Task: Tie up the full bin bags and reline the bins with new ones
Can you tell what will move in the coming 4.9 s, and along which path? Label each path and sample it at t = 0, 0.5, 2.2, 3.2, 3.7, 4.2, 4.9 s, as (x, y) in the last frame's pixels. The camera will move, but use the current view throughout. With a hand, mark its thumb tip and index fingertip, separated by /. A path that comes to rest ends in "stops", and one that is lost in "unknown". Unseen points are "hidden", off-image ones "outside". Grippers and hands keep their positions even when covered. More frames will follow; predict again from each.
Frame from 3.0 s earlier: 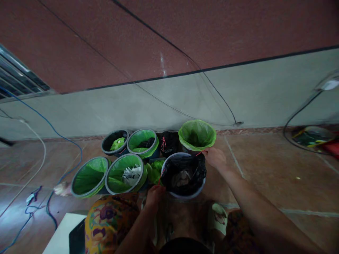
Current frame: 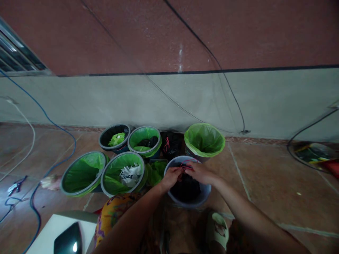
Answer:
left hand: (184, 168)/(186, 174) (180, 172)/(180, 171) (175, 170)/(177, 174) (182, 168)/(182, 172) (183, 171)/(182, 171) (179, 174)/(182, 174) (180, 173)/(181, 175)
right hand: (187, 169)/(186, 168) (195, 181)/(190, 179) (188, 163)/(185, 166) (186, 168)/(179, 161) (185, 170)/(184, 174) (185, 171)/(183, 173) (183, 172)/(181, 176)

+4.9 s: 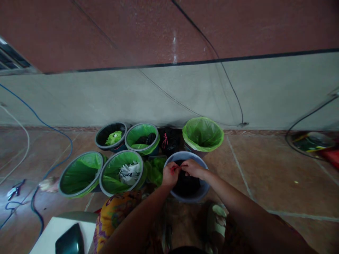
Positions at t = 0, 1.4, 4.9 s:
black drawstring bag of paper waste: (186, 181) (186, 180) (168, 132)
left hand: (178, 169)/(179, 171) (181, 176)/(183, 177) (145, 148)/(147, 145)

